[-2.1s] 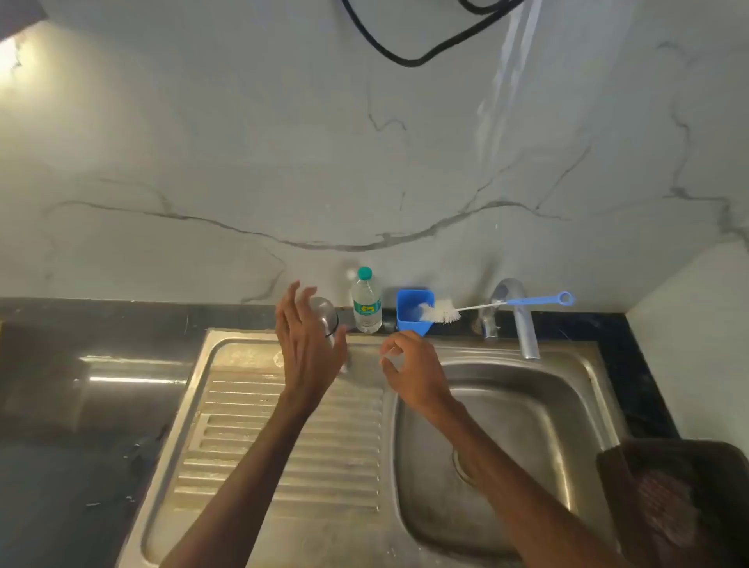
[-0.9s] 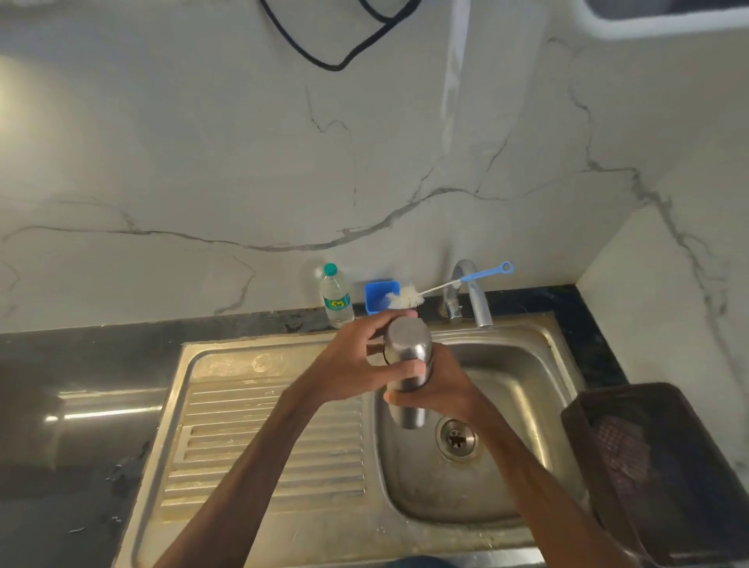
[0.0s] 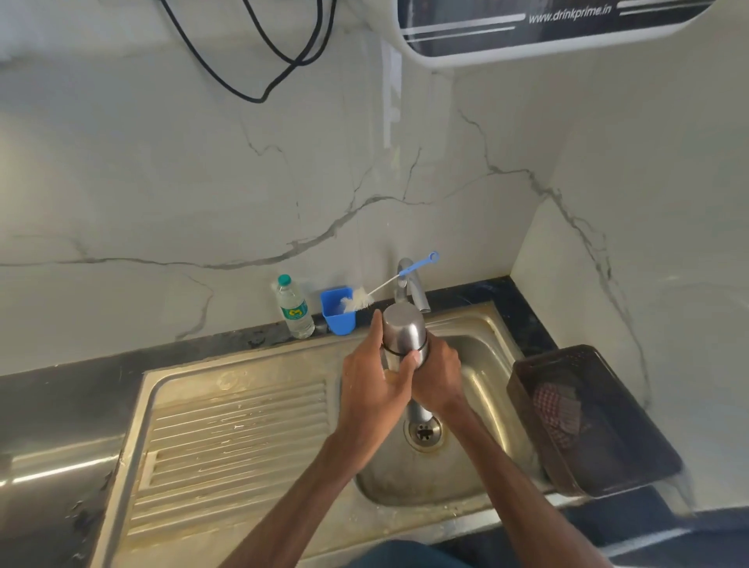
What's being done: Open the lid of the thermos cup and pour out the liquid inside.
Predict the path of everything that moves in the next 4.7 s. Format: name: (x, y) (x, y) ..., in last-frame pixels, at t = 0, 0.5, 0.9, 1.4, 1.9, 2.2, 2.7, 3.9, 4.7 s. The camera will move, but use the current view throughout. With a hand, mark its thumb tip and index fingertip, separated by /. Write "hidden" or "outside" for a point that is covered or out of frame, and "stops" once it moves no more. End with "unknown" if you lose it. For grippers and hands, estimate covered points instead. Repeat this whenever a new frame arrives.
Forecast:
stainless steel thermos body: (415, 386) (389, 400) (396, 394) (382, 393) (391, 390) (384, 392) (360, 406) stops
steel thermos cup lid: (404, 326) (372, 348) (381, 340) (365, 337) (370, 327) (329, 322) (265, 420) (236, 430) (236, 430)
black thermos stopper: hidden hidden hidden hidden hidden (377, 343) (346, 359) (352, 367) (356, 367)
left hand: (416, 347)/(384, 312) (418, 358)/(375, 314) (384, 366)/(364, 317) (409, 343)/(376, 306) (383, 346)/(356, 305) (344, 340)/(319, 303) (276, 436)/(257, 412) (291, 402)/(273, 376) (363, 387)/(358, 354)
right hand: (398, 363)/(408, 360) (359, 397)/(377, 383) (371, 385)/(390, 374) (353, 393)/(371, 368) (366, 392)/(383, 369) (360, 394)/(379, 377) (335, 412)/(349, 388) (339, 423)/(353, 389) (343, 417)/(353, 392)

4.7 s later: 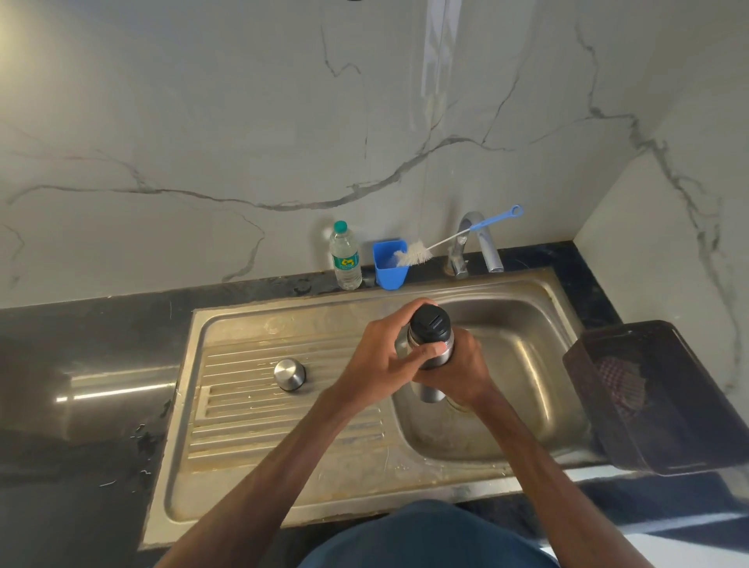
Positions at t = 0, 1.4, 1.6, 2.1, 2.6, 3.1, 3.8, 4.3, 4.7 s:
black thermos stopper: (429, 323) (428, 307) (423, 311) (437, 311) (428, 314) (399, 289) (326, 366) (324, 371) (326, 373)
left hand: (442, 344)/(436, 310) (461, 320)/(412, 298) (467, 312)/(431, 280) (454, 334)/(421, 294) (443, 332)/(431, 292) (417, 305)/(402, 269) (331, 380)/(326, 355) (326, 388)/(322, 362) (329, 387)/(324, 362)
right hand: (409, 372)/(421, 349) (404, 360)/(422, 333) (400, 364)/(418, 340) (414, 361)/(429, 335) (412, 359)/(426, 336) (412, 363)/(432, 338) (395, 380)/(410, 348) stops

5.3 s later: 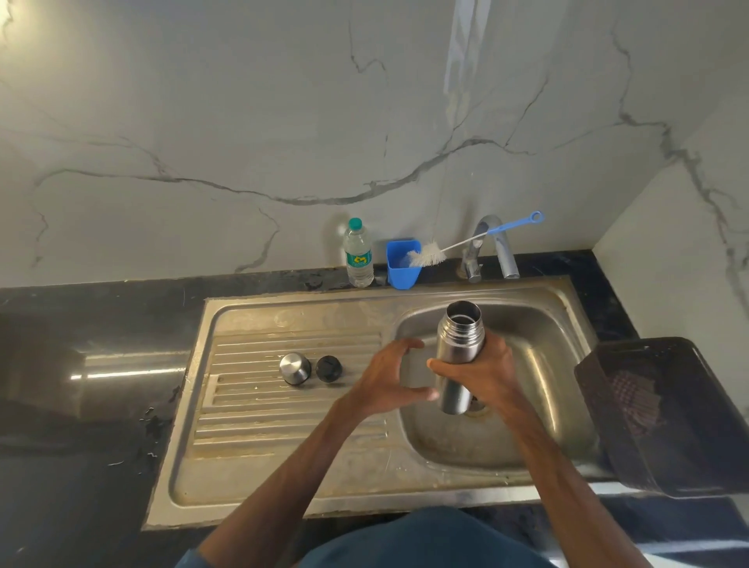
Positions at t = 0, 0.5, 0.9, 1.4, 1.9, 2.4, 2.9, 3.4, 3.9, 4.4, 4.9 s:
stainless steel thermos body: (459, 361) (497, 346) (528, 353) (582, 400) (609, 398) (621, 393) (621, 381) (622, 366) (624, 357) (623, 353) (629, 346)
left hand: (437, 392)/(422, 342) (509, 384)/(500, 346) (537, 406)/(523, 360) (481, 380)/(483, 371) (486, 379)/(490, 372) (476, 368)/(485, 366) (473, 366)/(481, 365) (469, 364)/(480, 365) (451, 351)/(453, 342) stops
right hand: (432, 367)/(454, 345) (469, 347)/(497, 305) (499, 360)/(517, 312) (542, 397)/(556, 355) (570, 404)/(579, 354) (580, 395)/(587, 338) (579, 385)/(576, 328) (582, 379)/(575, 318) (580, 370)/(570, 315) (581, 366)/(588, 329) (586, 360)/(591, 325)

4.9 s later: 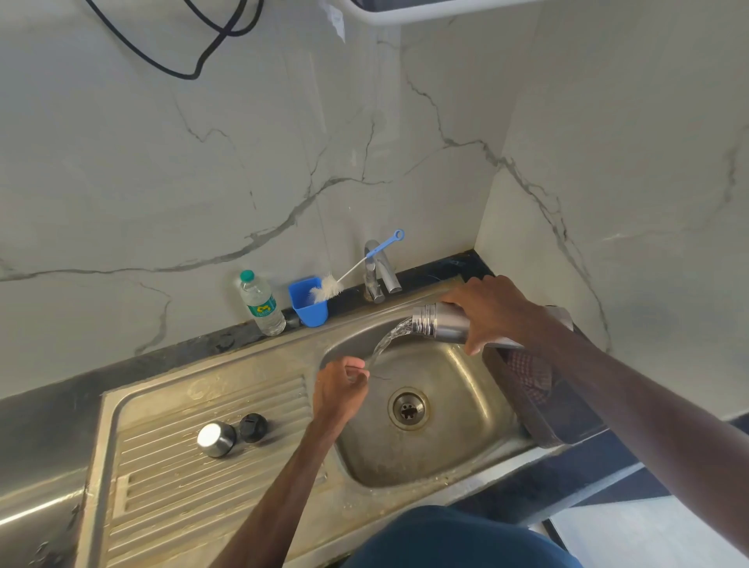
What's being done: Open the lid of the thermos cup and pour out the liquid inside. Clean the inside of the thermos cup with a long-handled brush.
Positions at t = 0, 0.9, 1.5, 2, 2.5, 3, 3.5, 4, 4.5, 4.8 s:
stainless steel thermos body: (491, 326) (490, 316) (484, 307) (469, 296) (457, 301) (447, 305) (440, 315) (431, 337) (398, 370) (367, 365)
left hand: (361, 374)/(362, 366) (365, 377)/(366, 369) (367, 379)/(369, 372) (369, 380)/(369, 373) (366, 377)/(367, 370) (365, 381)/(368, 375) (360, 384)/(363, 379) (359, 389)/(361, 382) (346, 389)/(346, 384) (372, 403)/(349, 375)
right hand: (465, 347)/(460, 316) (468, 343)/(461, 309) (466, 336)/(458, 301) (463, 323)/(442, 297) unknown

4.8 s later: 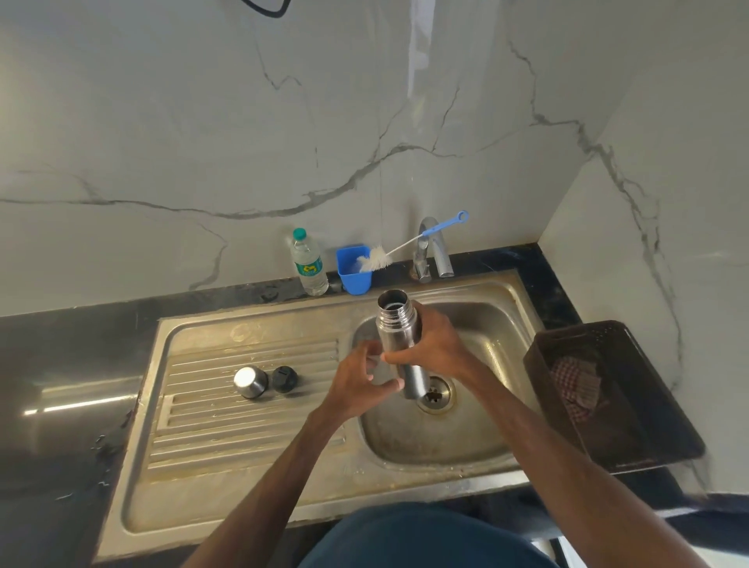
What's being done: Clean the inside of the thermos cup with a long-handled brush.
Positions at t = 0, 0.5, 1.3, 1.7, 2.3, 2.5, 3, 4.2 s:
stainless steel thermos body: (404, 347) (398, 307) (355, 302) (334, 291) (336, 296) (335, 297) (335, 298) (366, 308)
blue-handled bottle brush: (410, 241) (410, 241) (410, 241) (410, 241) (396, 222) (388, 222) (424, 199) (594, 226)
left hand: (401, 383)/(384, 351) (381, 359)/(359, 323) (335, 303)/(346, 310) (309, 290)/(330, 297) (314, 291)/(332, 303) (313, 291)/(330, 306) (311, 295)/(330, 305) (349, 300)/(352, 306)
right hand: (384, 361)/(393, 322) (399, 291)/(411, 281) (394, 320)/(394, 276) (387, 252)/(393, 264) (389, 227)/(384, 232) (381, 225)/(380, 232) (423, 193)/(418, 204) (597, 218)/(576, 223)

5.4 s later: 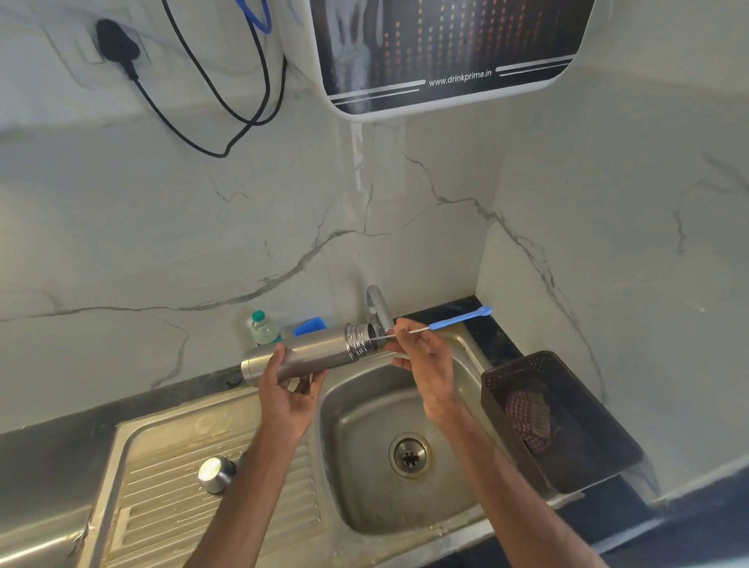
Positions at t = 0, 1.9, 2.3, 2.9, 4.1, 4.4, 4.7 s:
stainless steel thermos body: (308, 355) (320, 343) (303, 345) (307, 344) (286, 358) (285, 357) (277, 351)
blue-handled bottle brush: (400, 335) (403, 373) (395, 371) (395, 373) (378, 374) (389, 377) (400, 373)
left hand: (290, 346)/(296, 353) (306, 331)/(305, 330) (288, 335)/(284, 334) (293, 334)/(290, 330) (264, 351)/(267, 348) (266, 346)/(265, 347) (261, 343)/(259, 340)
right hand: (399, 329)/(393, 326) (434, 379)/(434, 378) (421, 374)/(427, 390) (415, 371)/(421, 387) (411, 363)/(424, 388) (425, 377)/(432, 395) (425, 372)/(437, 400)

